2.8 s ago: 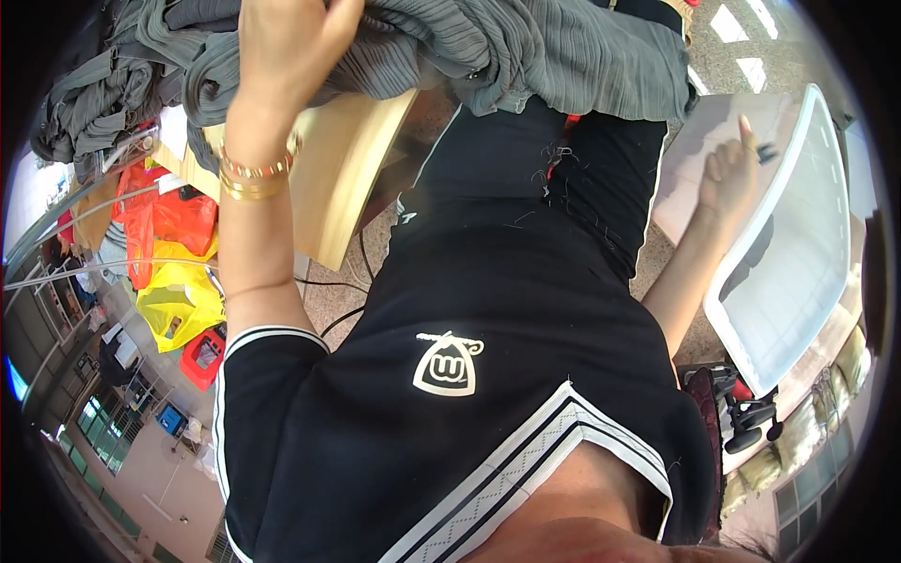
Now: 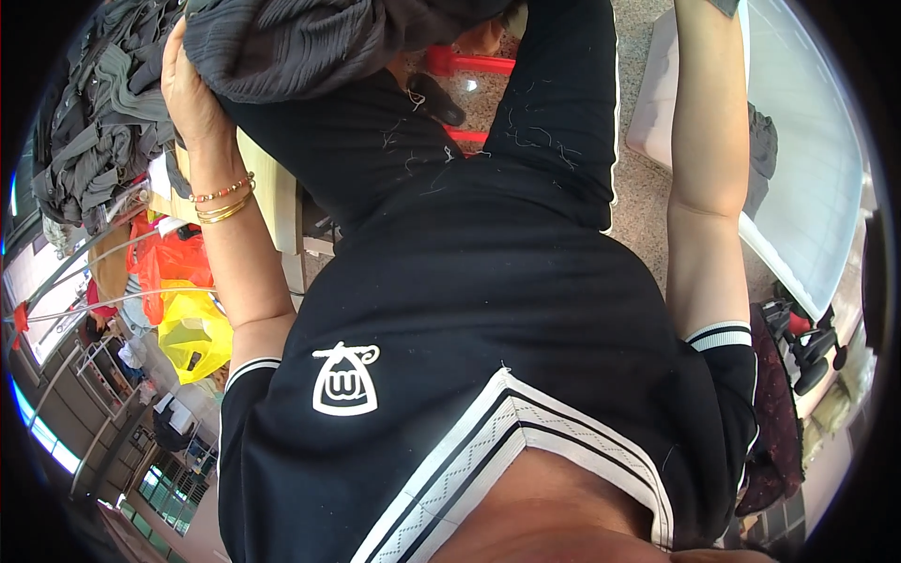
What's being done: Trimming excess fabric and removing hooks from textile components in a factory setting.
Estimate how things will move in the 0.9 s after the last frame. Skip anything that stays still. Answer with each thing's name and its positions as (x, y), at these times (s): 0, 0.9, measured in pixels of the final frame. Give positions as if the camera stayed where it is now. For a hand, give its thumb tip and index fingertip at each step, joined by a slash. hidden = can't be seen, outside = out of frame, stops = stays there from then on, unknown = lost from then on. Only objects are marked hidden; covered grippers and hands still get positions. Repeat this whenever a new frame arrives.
gray pleated garment with metal hooks: (331, 42) (286, 36)

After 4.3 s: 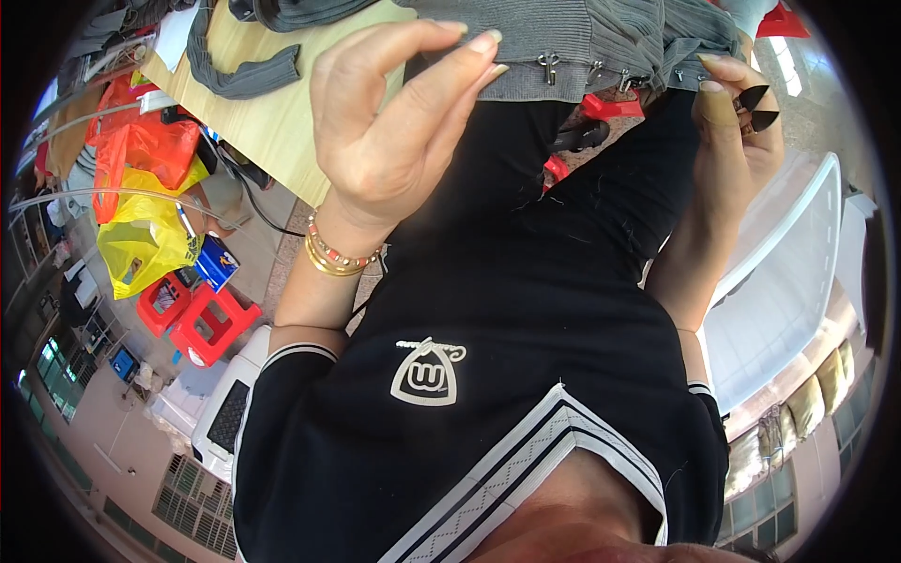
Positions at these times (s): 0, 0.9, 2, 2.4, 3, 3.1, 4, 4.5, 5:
gray pleated garment with metal hooks: (570, 42) (556, 44) (520, 29) (511, 30) (538, 38) (534, 37) stops
small black thread snips: (753, 110) (657, 83) (527, 78) (528, 79) (615, 81) (610, 84) (582, 91) (577, 88) (576, 87)
left hand: (475, 66)/(482, 39) (490, 74)/(494, 48) (398, 65)/(412, 42) (378, 64)/(390, 44) (491, 82)/(508, 58) (487, 89)/(504, 66) (501, 105)/(498, 86) (478, 76)/(488, 60) (491, 103)/(491, 83)
right hand: (709, 77)/(710, 53) (631, 100)/(654, 43) (543, 116)/(515, 40) (556, 116)/(525, 52) (590, 112)/(603, 33) (591, 124)/(602, 40) (580, 125)/(576, 50) stops

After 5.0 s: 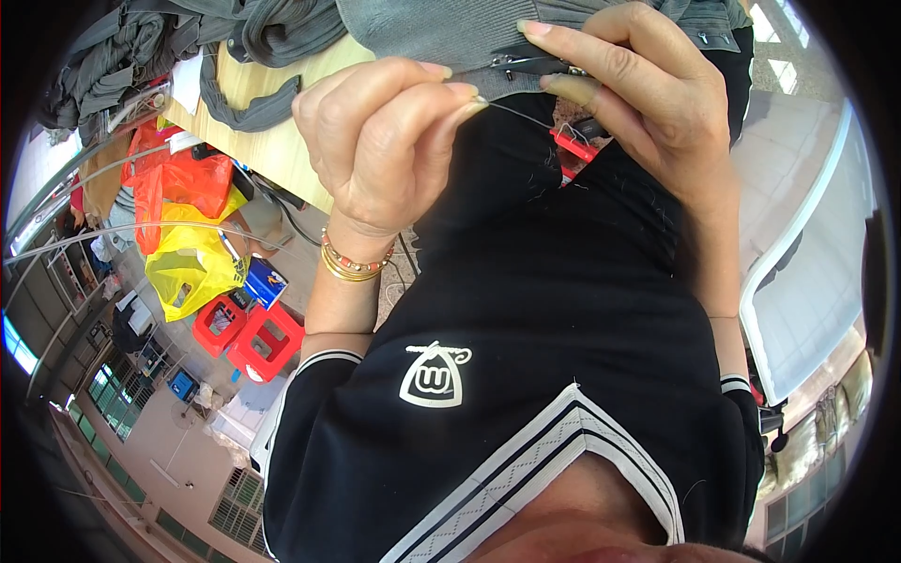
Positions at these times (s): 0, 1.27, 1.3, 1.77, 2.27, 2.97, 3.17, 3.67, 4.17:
gray pleated garment with metal hooks: (486, 28) (489, 31) (488, 31) (495, 34) (474, 37) (519, 33) (518, 34) (493, 38) (492, 37)
small black thread snips: (541, 62) (541, 69) (540, 69) (571, 41) (584, 24) outside (557, 61) (515, 73) (548, 48)
left hand: (467, 97)/(454, 78) (451, 79)/(454, 67) (453, 79)/(454, 69) (457, 74)/(410, 24) (336, 52)/(319, 26) (431, 76)/(427, 48) (428, 67)/(422, 53) (432, 86)/(422, 75) (474, 106)/(458, 80)
right hand: (557, 98)/(529, 26) (554, 99)/(526, 32) (554, 98)/(527, 33) (574, 70)/(561, 6) outside (558, 31)/outside (550, 87)/(531, 12) (536, 100)/(494, 38) (549, 81)/(530, 5)

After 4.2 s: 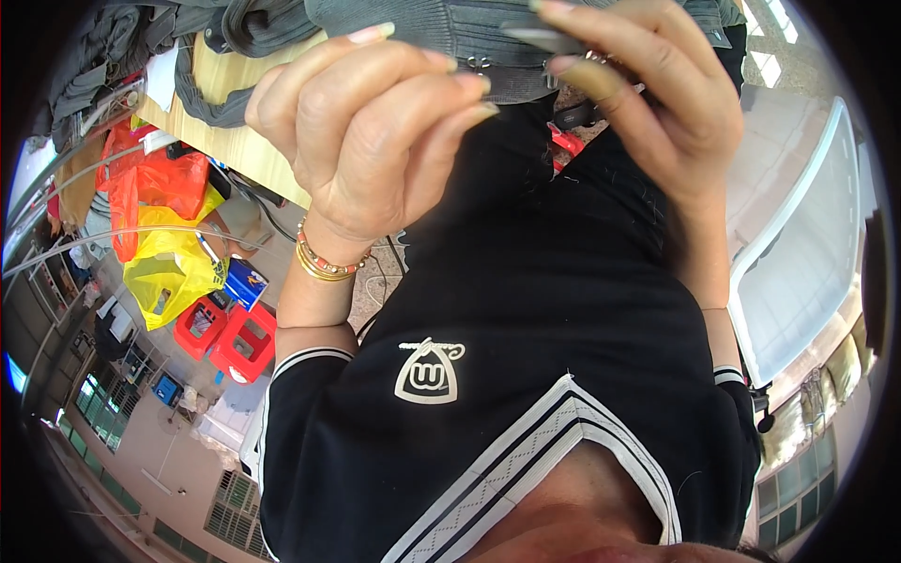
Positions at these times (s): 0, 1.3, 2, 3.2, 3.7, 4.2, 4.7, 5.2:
gray pleated garment with metal hooks: (486, 31) (486, 31) (491, 20) (472, 32) (502, 29) (443, 10) outside outside
small black thread snips: (560, 42) (580, 75) (568, 82) (582, 37) hidden hidden hidden outside
left hand: (480, 100)/(467, 71) (490, 83)/(494, 54) (508, 84)/(512, 76) (182, 140)/(248, 57) (337, 8)/outside (276, 40)/(277, 22) (423, 51)/(406, 3) (413, 38)/(408, 21)
right hand: (557, 76)/outside (576, 100)/(567, 33) (566, 106)/(564, 40) (566, 63)/outside outside outside outside (569, 35)/outside

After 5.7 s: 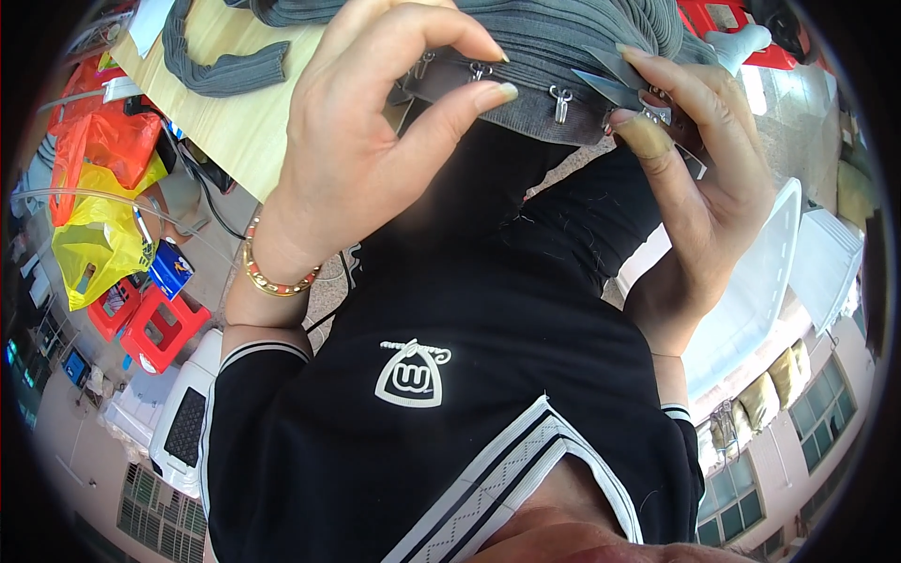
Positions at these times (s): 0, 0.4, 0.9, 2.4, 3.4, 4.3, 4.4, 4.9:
gray pleated garment with metal hooks: (549, 42) (552, 49) (557, 55) (593, 64) (589, 62) (547, 72) (569, 82) (576, 81)
small black thread snips: (633, 91) (622, 96) (601, 107) (647, 133) (659, 117) (639, 117) (629, 118) (602, 120)
left hand: (472, 80)/(477, 42) (487, 90)/(485, 66) (483, 90)/(484, 68) (541, 85)/(571, 79) (531, 127)/(569, 86) (398, 69)/(434, 6) (470, 99)/(504, 50) (516, 99)/(539, 76)
right hand: (610, 129)/(629, 62) (607, 135)/(622, 73) (600, 146)/(598, 78) (629, 160)/(652, 102) (641, 133)/(667, 89) (615, 129)/(634, 84) (610, 131)/(633, 83) (592, 148)/(611, 92)

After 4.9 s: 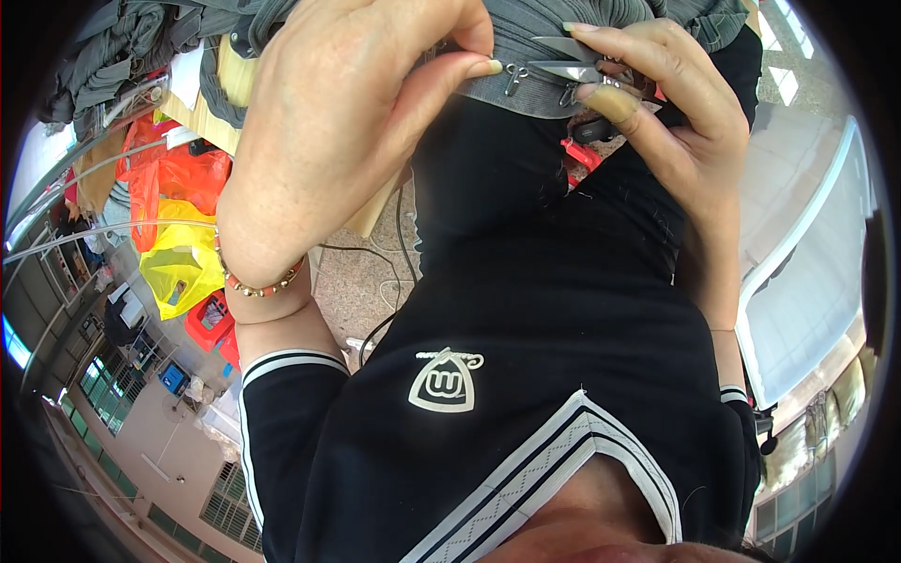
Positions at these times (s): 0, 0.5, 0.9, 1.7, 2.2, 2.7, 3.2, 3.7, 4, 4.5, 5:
gray pleated garment with metal hooks: (521, 31) (523, 34) (514, 30) (522, 43) (472, 21) (532, 16) (522, 23) (522, 20) (518, 28) (523, 12) (528, 11)
small black thread snips: (584, 63) (572, 80) (558, 82) hidden hidden hidden (688, 28) (681, 69) (660, 72) (650, 67) (651, 73)
left hand: (470, 69)/(470, 40) (462, 75)/(482, 58) (456, 82)/(485, 70) (367, 18)/(380, 5) (304, 72)/(307, 73) (393, 53)/(394, 15) (492, 123)/(468, 94) (377, 48)/(421, 10) (347, 46)/(374, 16) (441, 78)/(408, 46) (445, 55)/(433, 35)
right hand: (590, 97)/(575, 29) (579, 119)/(558, 43) (573, 122)/(547, 47) outside unknown

